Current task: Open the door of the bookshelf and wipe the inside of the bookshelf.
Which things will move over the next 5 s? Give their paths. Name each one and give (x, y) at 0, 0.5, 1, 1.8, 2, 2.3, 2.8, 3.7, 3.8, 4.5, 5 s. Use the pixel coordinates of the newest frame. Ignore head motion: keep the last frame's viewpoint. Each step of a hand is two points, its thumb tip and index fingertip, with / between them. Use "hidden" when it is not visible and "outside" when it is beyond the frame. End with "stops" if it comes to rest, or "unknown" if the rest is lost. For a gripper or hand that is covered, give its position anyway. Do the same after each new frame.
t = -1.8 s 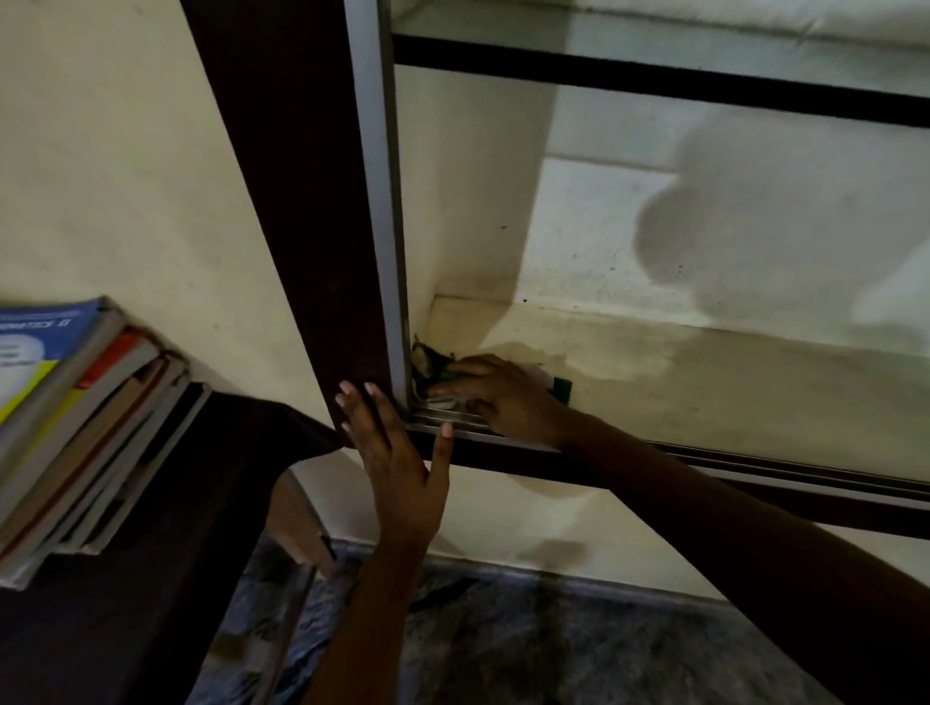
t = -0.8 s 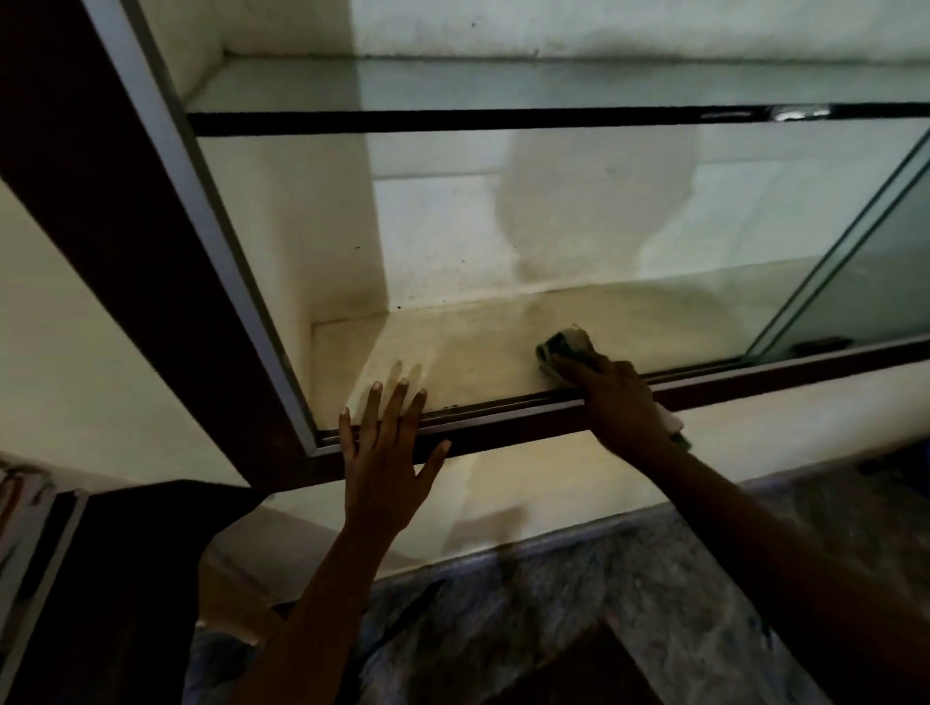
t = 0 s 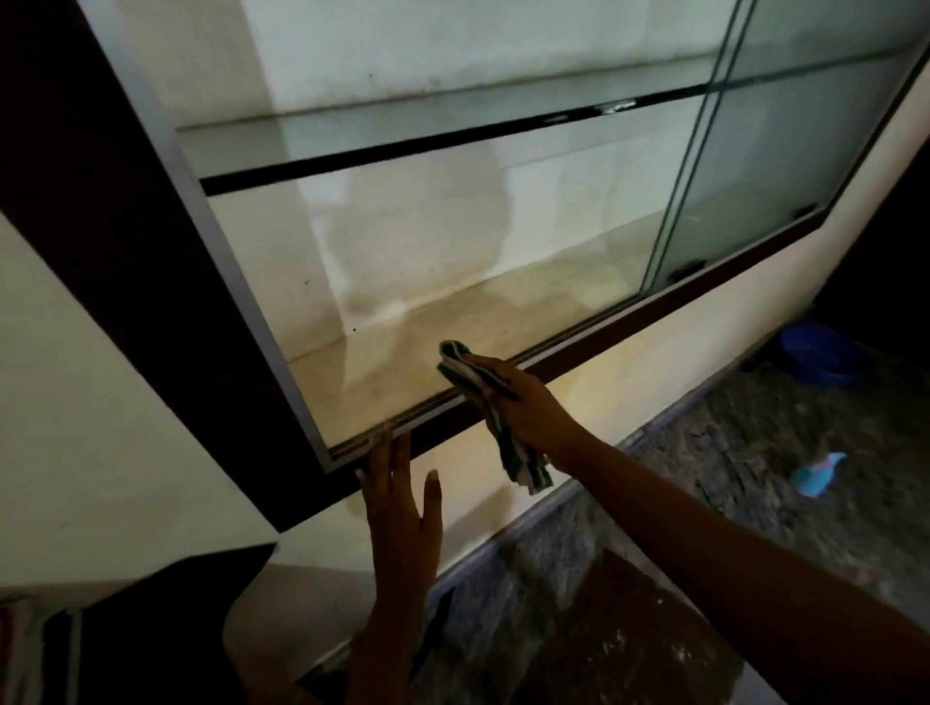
green and white striped cloth: (491, 411) (803, 669) (803, 688) (700, 539) stops
brown wooden stool: (625, 642) (625, 642) (625, 642) (636, 682) (682, 664) (776, 577) (828, 445) (799, 427) (802, 423) (826, 390) (826, 390)
left hand: (435, 463)/(398, 424) outside/(641, 654) outside outside (616, 692)/outside (714, 567)/(687, 619) (783, 432)/(748, 469) (773, 426)/(746, 459) (774, 427)/(751, 454) (928, 263)/(880, 253) (841, 178)/(869, 142)
right hand: (487, 390)/(464, 361) (800, 641)/(768, 589) (781, 674)/(747, 622) (655, 594)/(663, 601) (702, 584)/(708, 596) (802, 518)/(803, 534) (857, 408)/(854, 419) (821, 393)/(820, 403) (825, 390)/(822, 400) (912, 245)/(903, 237) (880, 158)/(872, 146)

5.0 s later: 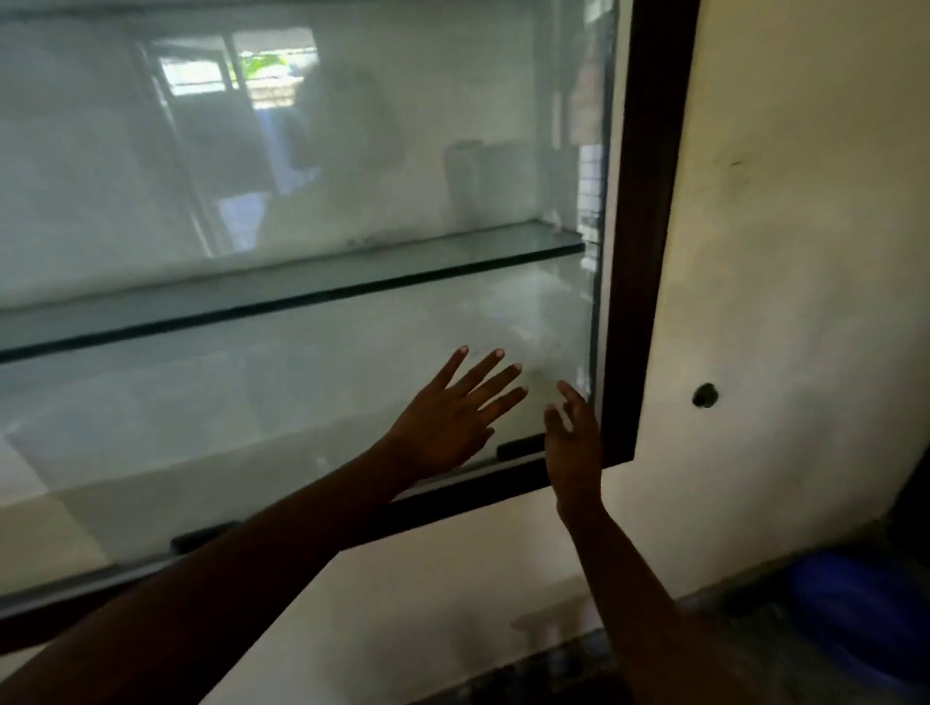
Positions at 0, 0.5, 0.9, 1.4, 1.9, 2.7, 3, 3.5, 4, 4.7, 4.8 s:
sliding glass door panel: (305, 218) (392, 216) (356, 242) (358, 219) (331, 221) outside outside hidden hidden hidden hidden
sliding glass door panel: (312, 215) (312, 215) (312, 215) (312, 215) (312, 215) (312, 215) (312, 215) (312, 215) (388, 221) (433, 208) (440, 215)
left hand: (483, 430)/(516, 383) (487, 389)/(524, 346) (465, 391)/(501, 349) (500, 381)/(530, 341) (479, 399)/(498, 353) (242, 451)/(268, 403) (219, 453)/(252, 410) (443, 377)/(476, 331) (466, 372)/(491, 320) (524, 368)/(556, 321) (526, 369)/(558, 319)
right hand: (548, 406)/(558, 382) (541, 356)/(581, 345) (521, 366)/(559, 356) (533, 397)/(557, 378) (496, 410)/(508, 391) (246, 472)/(280, 443) (230, 477)/(264, 445) (489, 395)/(536, 386) (517, 371)/(561, 369) (539, 378)/(578, 374) (536, 373)/(579, 372)

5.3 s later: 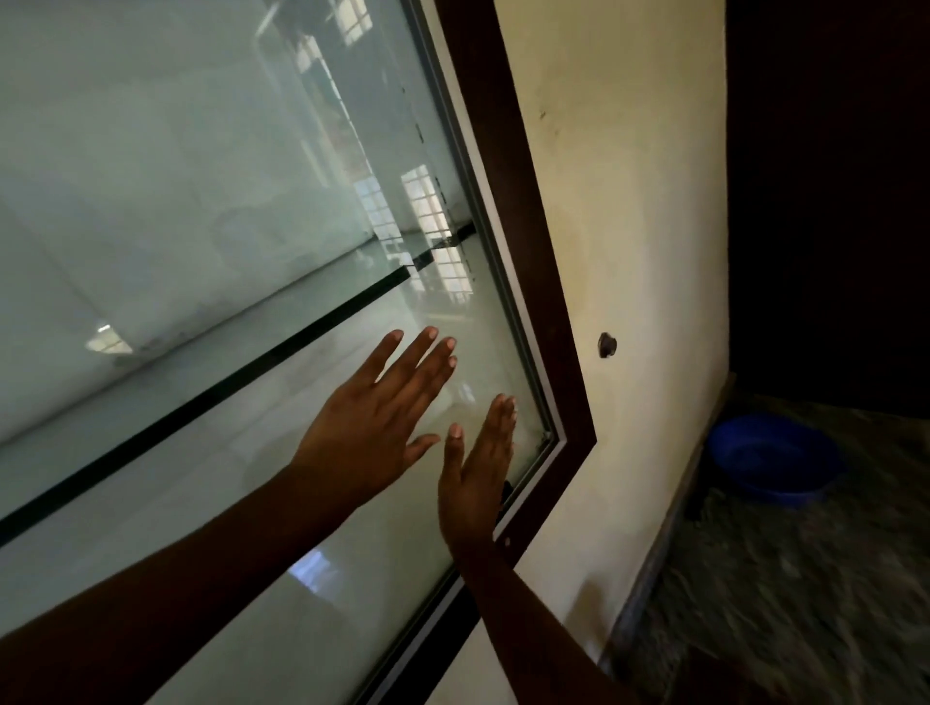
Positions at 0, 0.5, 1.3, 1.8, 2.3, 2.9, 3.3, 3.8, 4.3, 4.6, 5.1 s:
sliding glass door panel: (262, 262) (259, 261) (48, 331) (46, 339) (11, 383) outside outside outside outside outside outside
left hand: (446, 433)/(448, 347) (476, 396)/(471, 349) (374, 521)/(362, 453) (369, 501)/(369, 463) (351, 521)/(355, 489) (319, 576)/(319, 521) (292, 627)/(286, 558) outside (385, 563)/(264, 647) (365, 562)/(237, 643) (363, 569)/(236, 632)
right hand: (456, 425)/(496, 391) (506, 402)/(507, 385) (405, 519)/(404, 494) (407, 538)/(407, 487) (398, 537)/(384, 516) (356, 584)/(349, 551) (352, 535)/(324, 527) (432, 560)/(403, 562) (327, 515)/(299, 502) (223, 552)/(171, 540) (187, 547)/(144, 550)

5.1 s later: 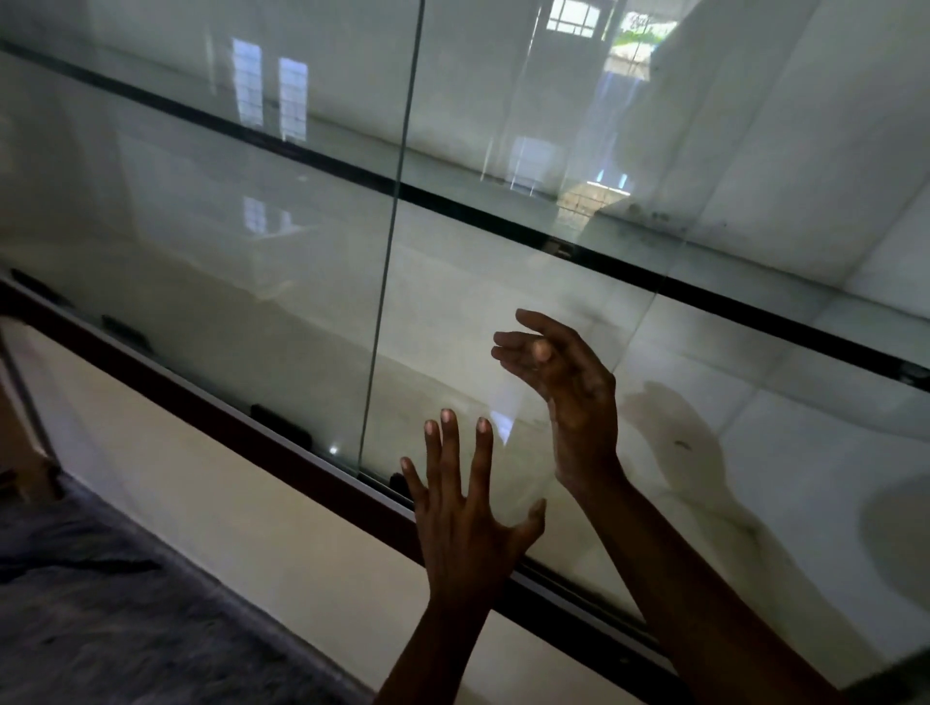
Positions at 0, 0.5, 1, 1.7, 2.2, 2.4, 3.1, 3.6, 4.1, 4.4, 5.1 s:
sliding glass door panel: (341, 167) (286, 144) (244, 130) (254, 148) (201, 121) (195, 102) outside stops
left hand: (546, 493)/(477, 409) (484, 464)/(398, 359) (469, 467)/(358, 384) (474, 450)/(354, 383) (417, 436)/(343, 387) (419, 454)/(350, 383) outside outside outside outside (654, 541)/(671, 401)
right hand: (531, 343)/(516, 316) (436, 304)/(438, 273) (426, 305)/(419, 289) (412, 328)/(417, 304) (362, 299)/(369, 281) (354, 301)/(368, 293) outside outside outside outside outside

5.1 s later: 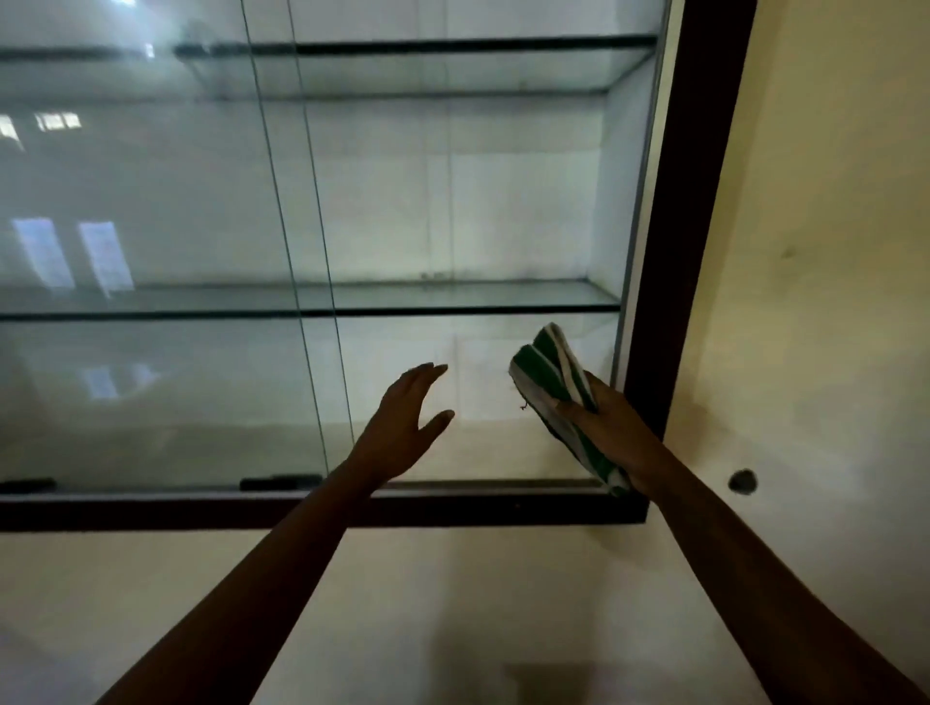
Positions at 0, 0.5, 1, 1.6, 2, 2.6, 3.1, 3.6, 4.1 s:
green and white striped cloth: (564, 404) (481, 286) (483, 287) (483, 287) (483, 287) (483, 287) (483, 287) (483, 287) (471, 289)
left hand: (450, 403)/(439, 357) (434, 339)/(430, 312) (470, 334)/(470, 289) (469, 341)/(467, 293) (463, 325)/(471, 291) (462, 308)/(466, 300) (458, 318)/(465, 303) (466, 347)/(470, 292) (469, 320)/(462, 301)
right hand: (550, 391)/(550, 361) (462, 283)/(466, 250) (528, 325)/(521, 305) (532, 337)/(517, 319) (526, 313)/(512, 290) (537, 330)/(509, 299) (549, 343)/(510, 311) (555, 325)/(509, 309) (475, 298)/(459, 278)

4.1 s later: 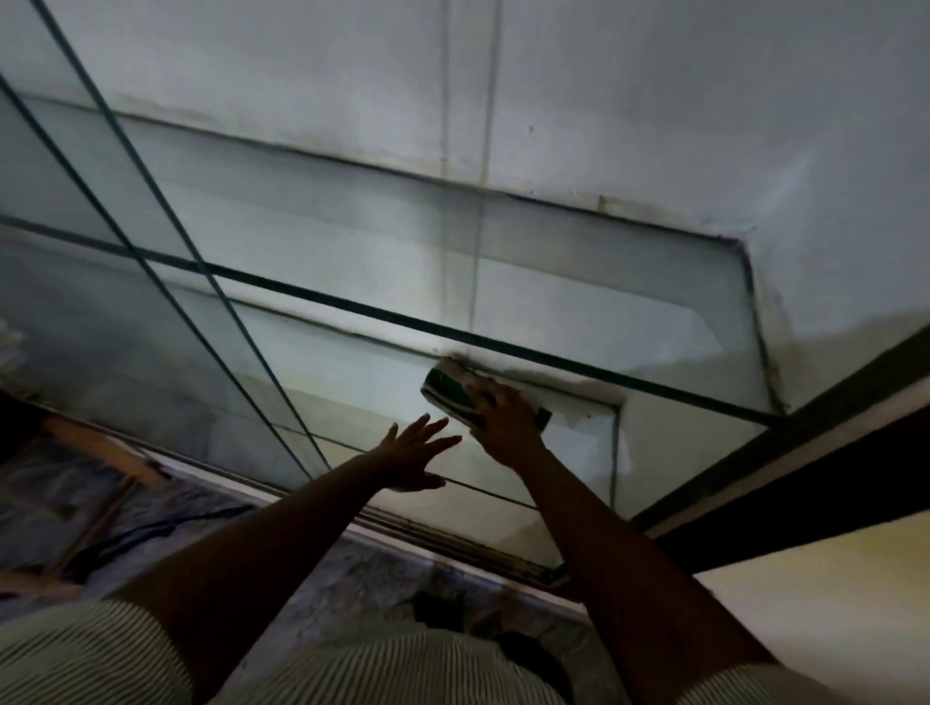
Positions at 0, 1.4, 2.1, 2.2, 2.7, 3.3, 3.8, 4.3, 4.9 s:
green and white striped cloth: (480, 397) outside hidden hidden outside outside outside outside outside
left hand: (446, 486)/(457, 430) outside unknown

